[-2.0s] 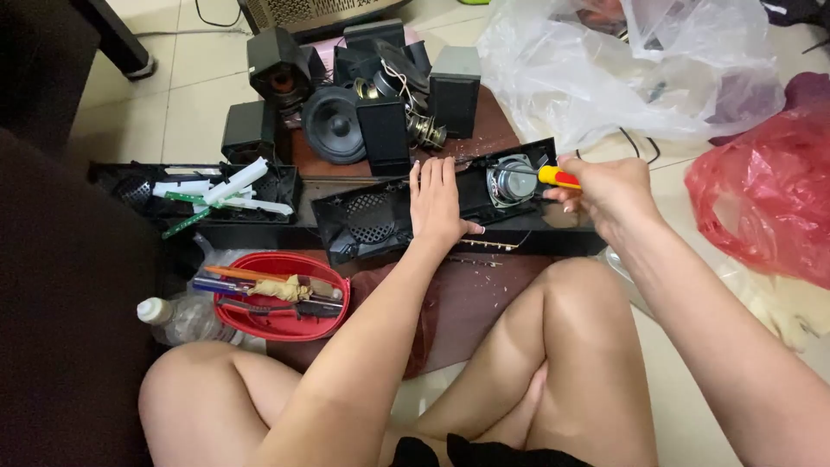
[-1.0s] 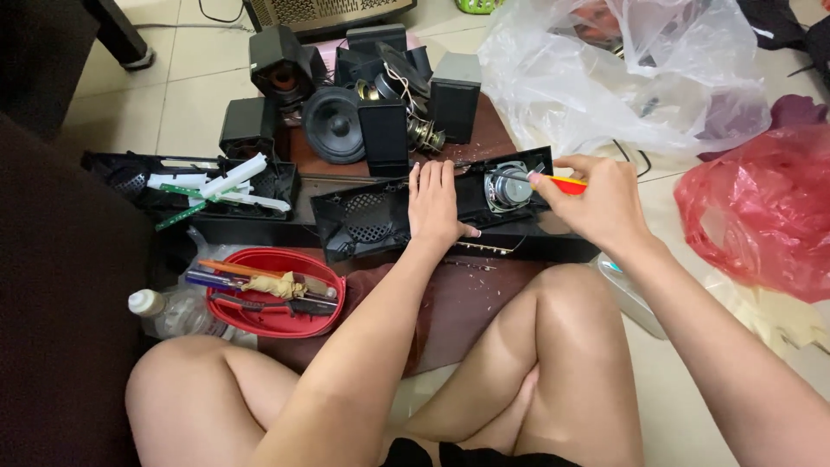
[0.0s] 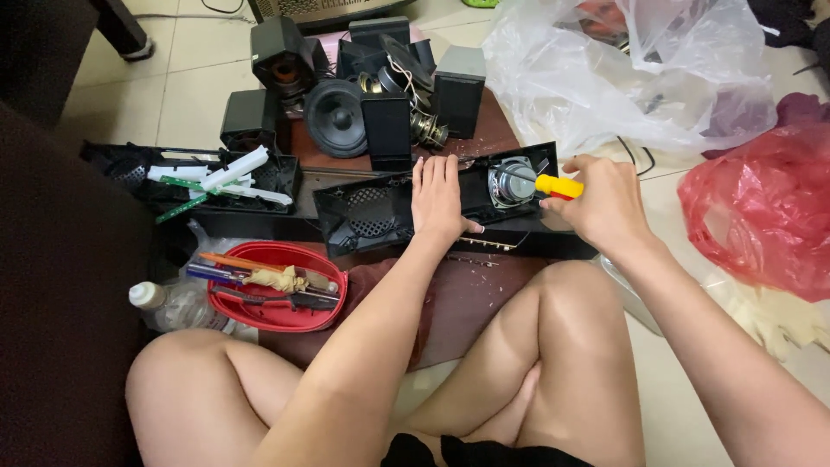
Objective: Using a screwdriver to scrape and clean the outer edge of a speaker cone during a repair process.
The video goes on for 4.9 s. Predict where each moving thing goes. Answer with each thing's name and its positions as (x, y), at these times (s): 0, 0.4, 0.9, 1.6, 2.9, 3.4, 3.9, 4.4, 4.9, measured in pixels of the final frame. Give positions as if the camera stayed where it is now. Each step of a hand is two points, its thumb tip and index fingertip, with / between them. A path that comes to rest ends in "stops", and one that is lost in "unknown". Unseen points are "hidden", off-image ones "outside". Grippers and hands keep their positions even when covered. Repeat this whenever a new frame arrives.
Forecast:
right hand: (552, 200)/(569, 166) (557, 202)/(570, 182) (558, 185)/(572, 180) (550, 204)/(573, 183) (564, 195)/(582, 178) (548, 193)/(565, 179) (555, 209)/(576, 195) (563, 193)/(579, 174) (558, 199)/(577, 176)

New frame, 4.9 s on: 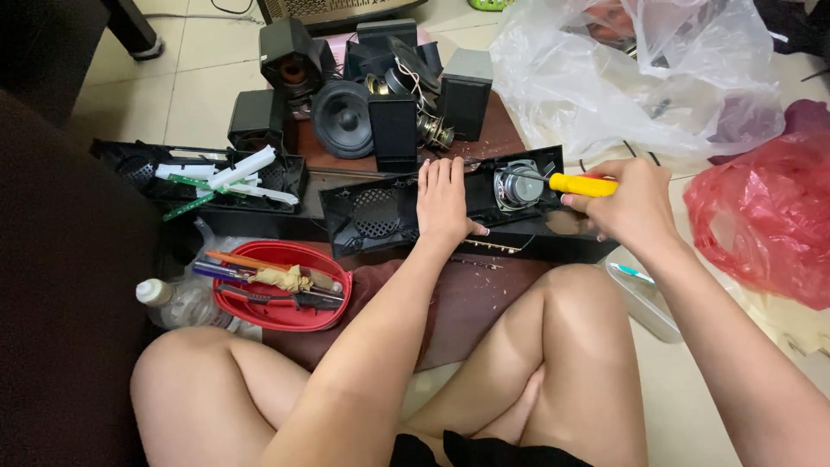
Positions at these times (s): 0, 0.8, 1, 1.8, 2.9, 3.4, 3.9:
right hand: (565, 203)/(584, 180) (575, 202)/(594, 199) (573, 208)/(595, 202) (572, 212)/(592, 218) (562, 218)/(578, 199) (567, 219)/(581, 193) (565, 217)/(580, 202)

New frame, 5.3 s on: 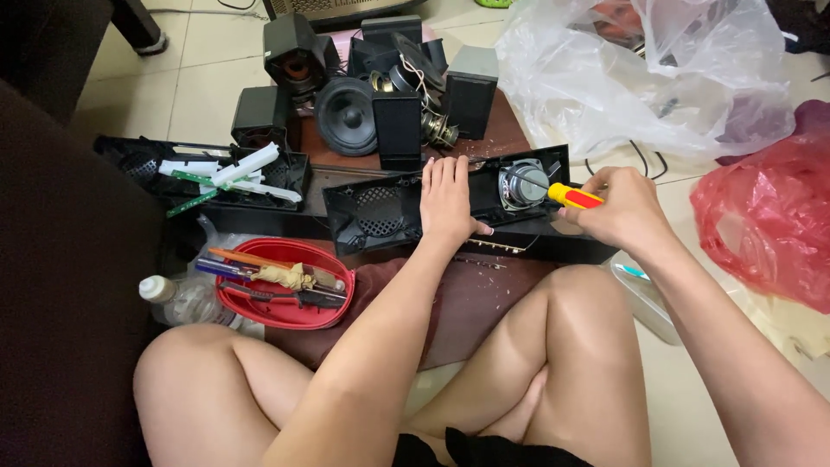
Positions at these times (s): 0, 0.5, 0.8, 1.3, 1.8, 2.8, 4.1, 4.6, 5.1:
yellow and red screwdriver: (558, 192) (558, 199) (558, 200) (562, 199) (568, 203) (575, 213) (578, 231) stops
left hand: (488, 233)/(462, 160) (488, 233)/(463, 162) (488, 233)/(462, 161) (488, 232)/(464, 163) (491, 235)/(467, 162) (492, 235)/(468, 162) (494, 182)/(499, 201) (492, 179)/(492, 186) (472, 177)/(467, 177)
right hand: (567, 213)/(586, 198) (564, 221)/(579, 209) (567, 210)/(584, 225) (574, 212)/(587, 219) (574, 216)/(585, 214) (584, 229)/(597, 221) (591, 247)/(584, 236) (590, 243)/(587, 236) (591, 240)/(585, 241)

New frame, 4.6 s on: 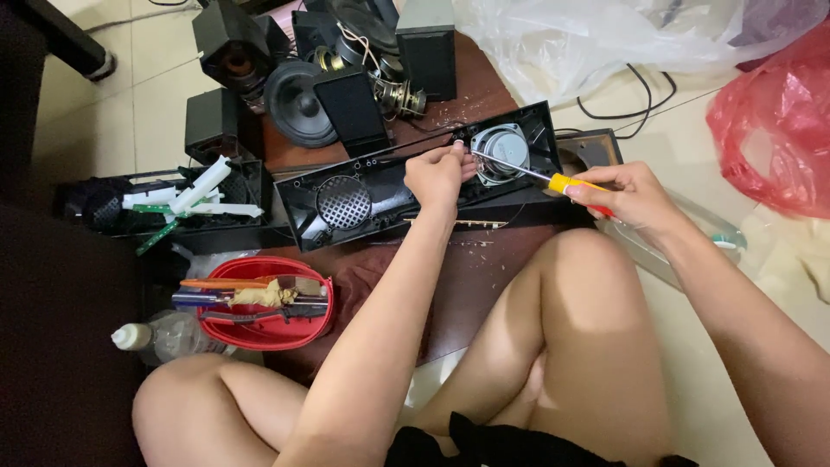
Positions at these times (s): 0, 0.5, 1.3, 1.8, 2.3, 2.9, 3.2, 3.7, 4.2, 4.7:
yellow and red screwdriver: (558, 183) (558, 184) (573, 185) (543, 191) (539, 206) (537, 206) (535, 203) (526, 197) (450, 279) (447, 279)
blue-handled screwdriver: (218, 300) (218, 300) (218, 300) (218, 300) (218, 300) (218, 300) (218, 300) (218, 300) (218, 300) (199, 290)
beige crumpled rag bundle: (266, 294) (266, 294) (266, 294) (266, 294) (266, 294) (266, 294) (266, 294) (266, 294) (266, 294) (256, 262)
orange-handled tool: (214, 284) (214, 284) (214, 284) (214, 284) (214, 284) (214, 284) (214, 284) (214, 284) (214, 284) (193, 268)
left hand: (454, 144)/(458, 151) (423, 152)/(419, 152) (436, 129)/(433, 129) (277, 259)/(277, 253) (264, 315)/(268, 308) (258, 313)/(276, 306) (254, 313)/(271, 305) (235, 300)/(241, 304) (254, 308)/(259, 311) (233, 293)/(246, 288)
right hand: (574, 195)/(570, 187) (573, 192)/(567, 194) (584, 186)/(578, 200) (561, 198)/(535, 204) (556, 213)/(531, 215) (554, 212)/(528, 213) (550, 207)/(526, 211) (541, 202)/(521, 207) (463, 290)/(462, 269) (459, 292)/(457, 271)

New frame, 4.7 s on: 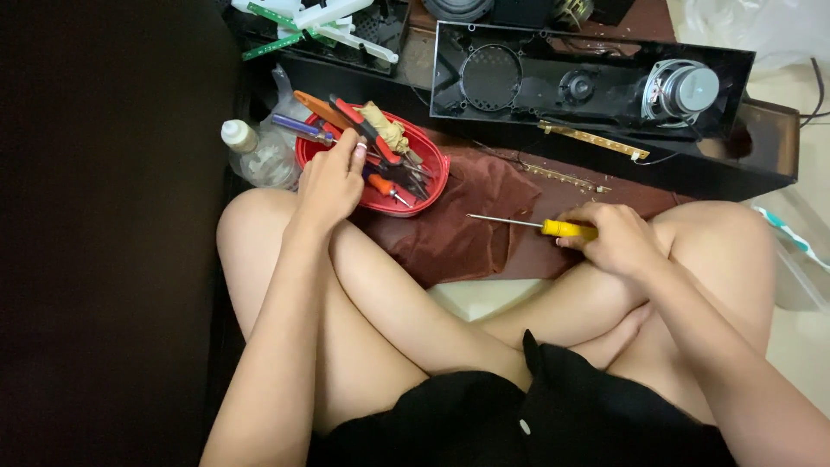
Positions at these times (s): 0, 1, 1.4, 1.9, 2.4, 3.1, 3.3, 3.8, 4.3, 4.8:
yellow and red screwdriver: (550, 227) (551, 227) (552, 228) (562, 207) (721, 182) (726, 200) (723, 194) (722, 201) (726, 207) (724, 215)
black speaker panel with silver driver: (587, 80) (587, 80) (587, 80) (587, 80) (587, 80) (598, 99) (606, 101) (587, 106) stops
red and black pliers: (370, 135) (366, 137) (366, 137) (366, 137) (351, 131) (370, 150) stops
beige crumpled rag bundle: (385, 128) (383, 130) (383, 130) (383, 130) (384, 132) (389, 145) stops
left hand: (358, 150)/(366, 151) (373, 187)/(374, 184) (368, 175)/(364, 183) (374, 190)/(370, 189) (403, 157)/(389, 173) (598, 125)/(580, 140) (619, 138)/(620, 114) (595, 168)/(621, 16) (591, 164)/(595, 52) (595, 163)/(595, 60)
right hand: (561, 244)/(562, 223) (564, 243)/(563, 222) (565, 243)/(565, 224) (573, 227)/(572, 204) (726, 195)/(704, 191) (746, 209)/(702, 208) (734, 210)/(705, 199) (733, 204)/(697, 206) (724, 216)/(712, 209) (725, 228)/(718, 216)

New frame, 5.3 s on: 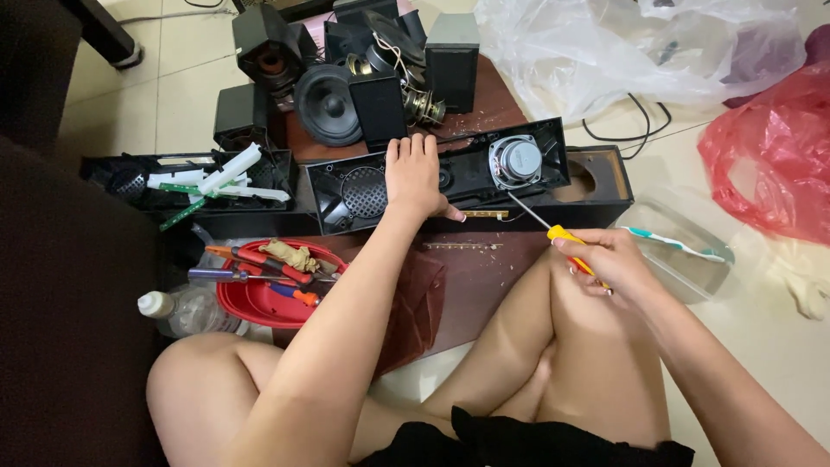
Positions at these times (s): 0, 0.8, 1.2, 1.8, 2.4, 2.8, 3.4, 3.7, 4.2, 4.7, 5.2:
yellow and red screwdriver: (556, 233) (554, 205) (535, 208) (546, 204) (540, 204) (548, 201) (542, 199) (541, 201) (542, 206) (541, 201) (547, 196)
right hand: (556, 244)/(556, 234) (561, 220)/(562, 210) (538, 230)/(553, 216) (558, 201)/(548, 206) (542, 222)/(556, 202) (559, 195)/(547, 211) (559, 192)/(557, 205) (545, 220)/(548, 193) (552, 204)/(549, 219) (561, 219)/(556, 207) (558, 188)/(551, 204)

